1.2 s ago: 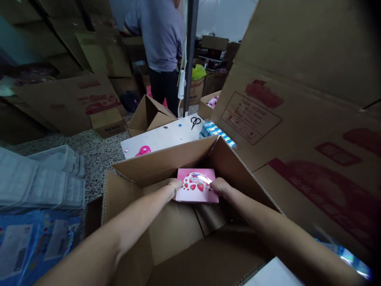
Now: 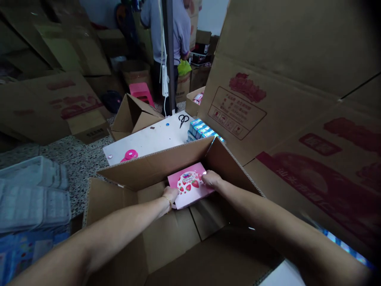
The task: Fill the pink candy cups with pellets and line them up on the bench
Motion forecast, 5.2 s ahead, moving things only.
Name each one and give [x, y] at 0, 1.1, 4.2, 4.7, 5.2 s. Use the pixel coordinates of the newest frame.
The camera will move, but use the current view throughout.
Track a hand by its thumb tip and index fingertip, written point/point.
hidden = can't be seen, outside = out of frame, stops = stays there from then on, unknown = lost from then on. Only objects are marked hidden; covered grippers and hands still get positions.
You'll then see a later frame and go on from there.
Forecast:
pink strawberry candy box: [190, 185] [220, 220] [200, 188] stops
pink strawberry candy box: hidden hidden hidden [174, 208] [154, 207]
left hand: [181, 192]/[182, 191] [204, 200]/[203, 198] unknown
right hand: [203, 180]/[203, 180] [286, 234]/[276, 222] unknown

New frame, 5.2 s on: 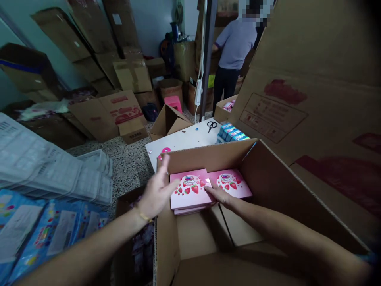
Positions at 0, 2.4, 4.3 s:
pink strawberry candy box: [190, 190] [191, 180] [191, 180]
pink strawberry candy box: hidden outside [229, 175]

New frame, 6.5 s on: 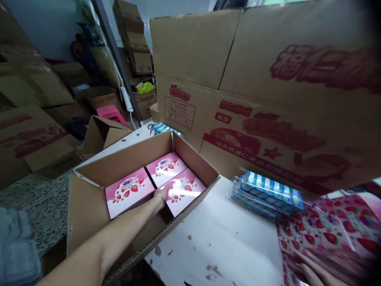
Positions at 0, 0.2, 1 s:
pink strawberry candy box: [345, 226] [345, 226] outside

